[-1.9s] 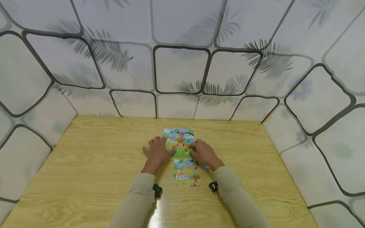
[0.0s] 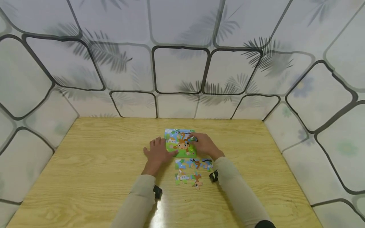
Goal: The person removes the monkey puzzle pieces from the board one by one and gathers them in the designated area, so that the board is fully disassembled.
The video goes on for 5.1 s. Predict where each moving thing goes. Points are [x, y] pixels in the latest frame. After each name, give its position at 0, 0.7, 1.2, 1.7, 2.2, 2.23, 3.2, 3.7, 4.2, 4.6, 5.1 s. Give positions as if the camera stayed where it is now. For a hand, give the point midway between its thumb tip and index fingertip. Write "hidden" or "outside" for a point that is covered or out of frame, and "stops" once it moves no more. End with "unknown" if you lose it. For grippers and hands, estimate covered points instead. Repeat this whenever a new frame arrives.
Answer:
blue puzzle piece with monkey ear and tree: [193, 139] [200, 146] [203, 157] [209, 171] [210, 177] [210, 177] [208, 181] stops
right hand: [189, 140] [199, 146] [204, 155] [210, 169] [211, 176] [211, 176] [188, 150] [179, 148] [173, 150] stops

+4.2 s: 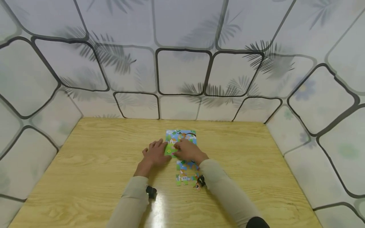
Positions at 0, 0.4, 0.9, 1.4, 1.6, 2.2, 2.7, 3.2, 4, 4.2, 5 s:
green corner puzzle piece with flowers: [171, 151] [170, 151] [170, 150] [172, 149] [176, 152] [180, 157] [181, 172] [181, 188] [183, 196] stops
right hand: [174, 150] [173, 150] [173, 150] [177, 146] [179, 148] [181, 153] [182, 166] [182, 181] [183, 177] [185, 168] [185, 151]

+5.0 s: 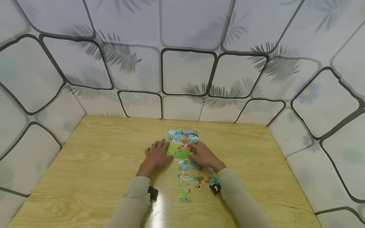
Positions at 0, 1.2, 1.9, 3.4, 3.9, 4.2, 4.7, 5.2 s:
green puzzle piece with monkey face: [184, 153] [183, 152] [187, 150] [201, 191] [200, 196] stops
right hand: [188, 151] [185, 150] [191, 149] [202, 185] [203, 190] [202, 186] [198, 157] [195, 150]

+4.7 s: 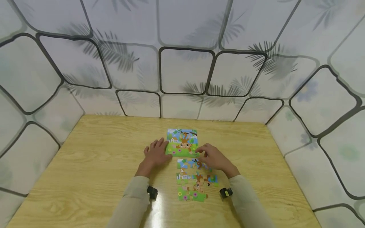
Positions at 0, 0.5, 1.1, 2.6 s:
green corner puzzle piece with monkey hand: [193, 151] [193, 151] [194, 150] [204, 162]
right hand: [196, 156] [194, 149] [193, 150] [205, 160]

